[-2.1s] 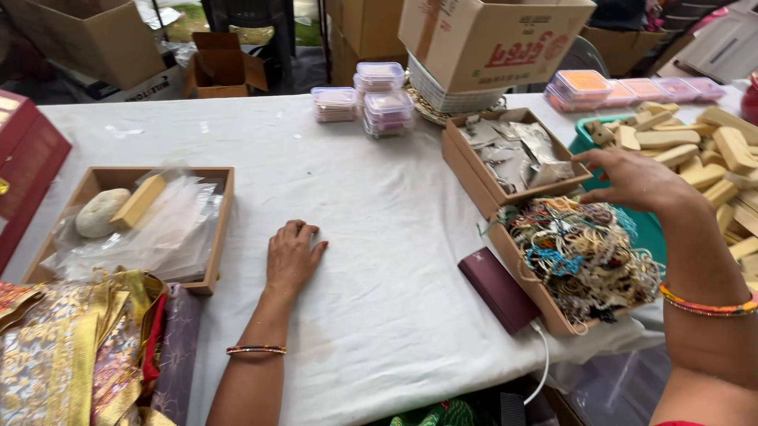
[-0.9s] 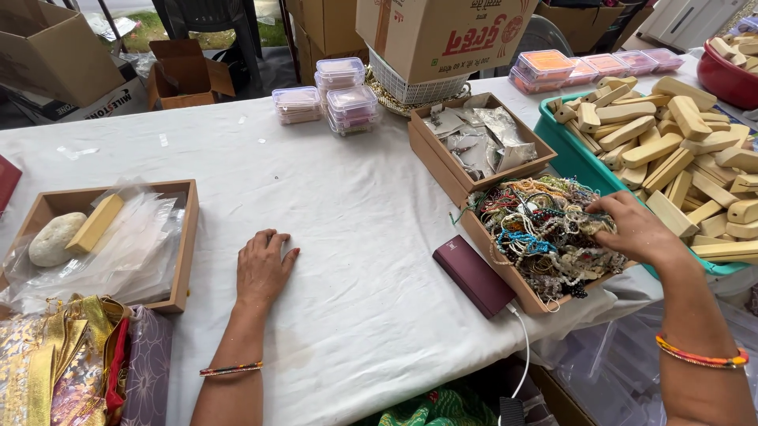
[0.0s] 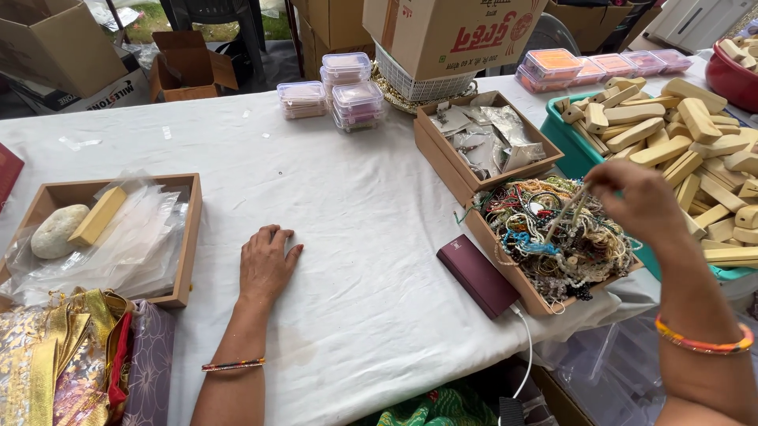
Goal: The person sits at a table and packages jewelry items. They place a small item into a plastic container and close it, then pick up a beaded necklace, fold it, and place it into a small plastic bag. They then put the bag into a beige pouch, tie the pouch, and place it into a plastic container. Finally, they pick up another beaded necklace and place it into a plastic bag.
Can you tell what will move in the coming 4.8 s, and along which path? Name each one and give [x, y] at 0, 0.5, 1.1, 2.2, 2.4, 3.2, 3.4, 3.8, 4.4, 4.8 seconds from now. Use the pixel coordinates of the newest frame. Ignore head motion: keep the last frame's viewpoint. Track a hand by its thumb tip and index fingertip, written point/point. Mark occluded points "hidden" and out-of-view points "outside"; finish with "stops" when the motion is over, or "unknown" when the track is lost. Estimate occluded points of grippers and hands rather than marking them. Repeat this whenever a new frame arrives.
green beaded necklace: [567, 209] [557, 89] [318, 205] [293, 217] [269, 205] [341, 214] [345, 217] [299, 219] [278, 220] [286, 218]
left hand: [301, 247]/[290, 234] [304, 247]/[293, 232] [296, 230]/[285, 220] [245, 207]/[253, 204] [201, 208]/[207, 206] [259, 216]/[274, 220] [254, 210]/[265, 207] [282, 223]/[288, 221] [273, 218]/[274, 213] [272, 218]/[284, 218]
right hand: [591, 191]/[585, 183] [596, 34]/[592, 29] [338, 181]/[335, 169] [299, 234]/[301, 228] [301, 211]/[306, 210] [279, 214]/[272, 220] [288, 214]/[291, 218] [285, 225]/[288, 224] [279, 240]/[281, 235] [293, 217]/[294, 220]

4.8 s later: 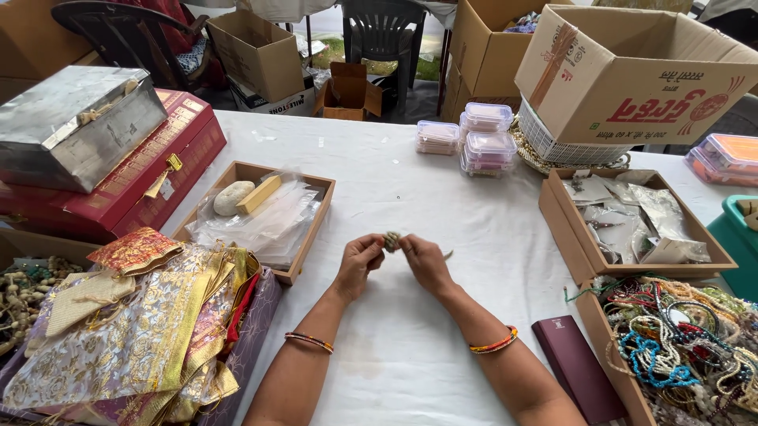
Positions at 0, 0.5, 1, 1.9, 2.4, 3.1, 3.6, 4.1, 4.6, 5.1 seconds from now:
green beaded necklace: [392, 241] [402, 261] [399, 240] [386, 241] [393, 249] [386, 242] [385, 240] [384, 248] stops
left hand: [381, 238]/[390, 241] [391, 247]/[400, 253] [382, 236]/[392, 233] [382, 237]/[383, 235] [385, 244]/[398, 251] [386, 245]/[391, 253] [383, 251]/[386, 249] [384, 253]/[388, 251] [382, 248]/[383, 238] [382, 247]/[387, 236]
right hand: [399, 242]/[398, 245] [404, 237]/[409, 238] [387, 261]/[387, 229] [384, 255]/[388, 251] [401, 240]/[404, 240] [400, 241]/[396, 237] [389, 253]/[394, 240] [385, 259]/[387, 241] [394, 245]/[388, 238] [394, 243]/[391, 245]

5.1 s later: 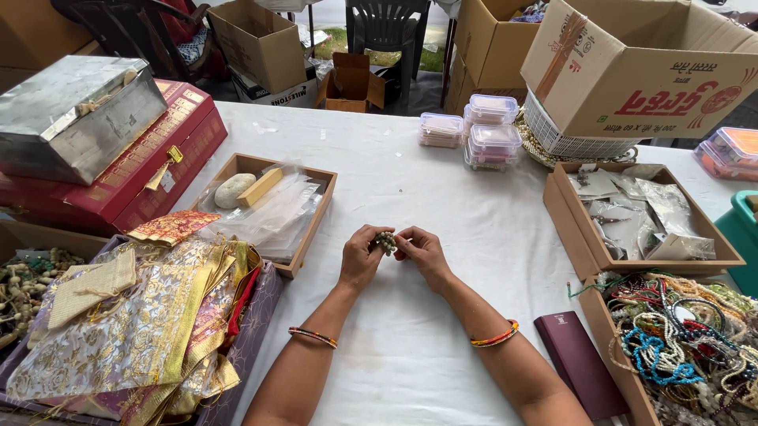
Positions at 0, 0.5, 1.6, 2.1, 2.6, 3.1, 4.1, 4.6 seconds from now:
green beaded necklace: [386, 241] [383, 239] [395, 239] [388, 239] [383, 242] [366, 234] [392, 240] [399, 243]
left hand: [386, 241]/[390, 229] [387, 241]/[388, 237] [392, 242]/[399, 235] [386, 233]/[391, 230] [385, 233]/[390, 230] [365, 225]/[369, 219] [390, 237]/[395, 236] [385, 235]/[395, 238]
right hand: [398, 237]/[394, 239] [395, 245]/[392, 238] [405, 237]/[402, 233] [401, 238]/[401, 231] [392, 247]/[394, 238] [383, 272]/[384, 267] [390, 249]/[391, 243] [395, 244]/[394, 224]

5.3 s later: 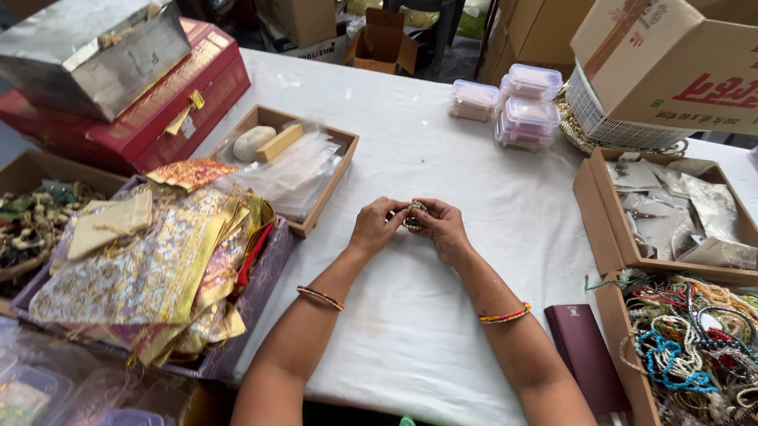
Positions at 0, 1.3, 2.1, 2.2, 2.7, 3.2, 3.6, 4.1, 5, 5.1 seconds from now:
green beaded necklace: [415, 217] [442, 198] [449, 199] [448, 200] [446, 200] [457, 197] [458, 196] [458, 196] [433, 212] [432, 212]
small clear plastic bag: hidden [374, 215] [386, 217] [384, 211] [383, 211] [405, 201] [388, 201] [393, 197] [383, 205] [383, 204]
left hand: [406, 212]/[405, 206] [417, 218]/[412, 211] [414, 225]/[422, 218] [415, 221]/[422, 214] [412, 208]/[420, 198] [414, 202]/[421, 198] [412, 210]/[417, 208] [412, 213]/[426, 199] [416, 226]/[405, 232] [416, 227]/[404, 233]
right hand: [415, 210]/[411, 201] [444, 192]/[448, 182] [451, 194]/[455, 184] [450, 194]/[454, 185] [449, 195]/[453, 185] [458, 193]/[464, 182] [461, 191]/[468, 182] [462, 192]/[467, 182] [431, 207]/[433, 196] [430, 208]/[432, 197]

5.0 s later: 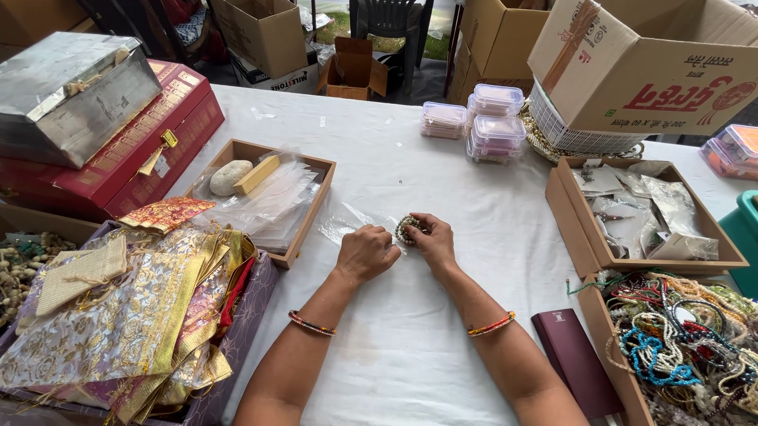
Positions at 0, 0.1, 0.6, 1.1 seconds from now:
small clear plastic bag: [358, 227] [358, 226] [355, 215] [362, 204]
left hand: [393, 246]/[382, 252] [393, 247]/[382, 254] [379, 233]/[377, 231] [381, 230]/[388, 213]

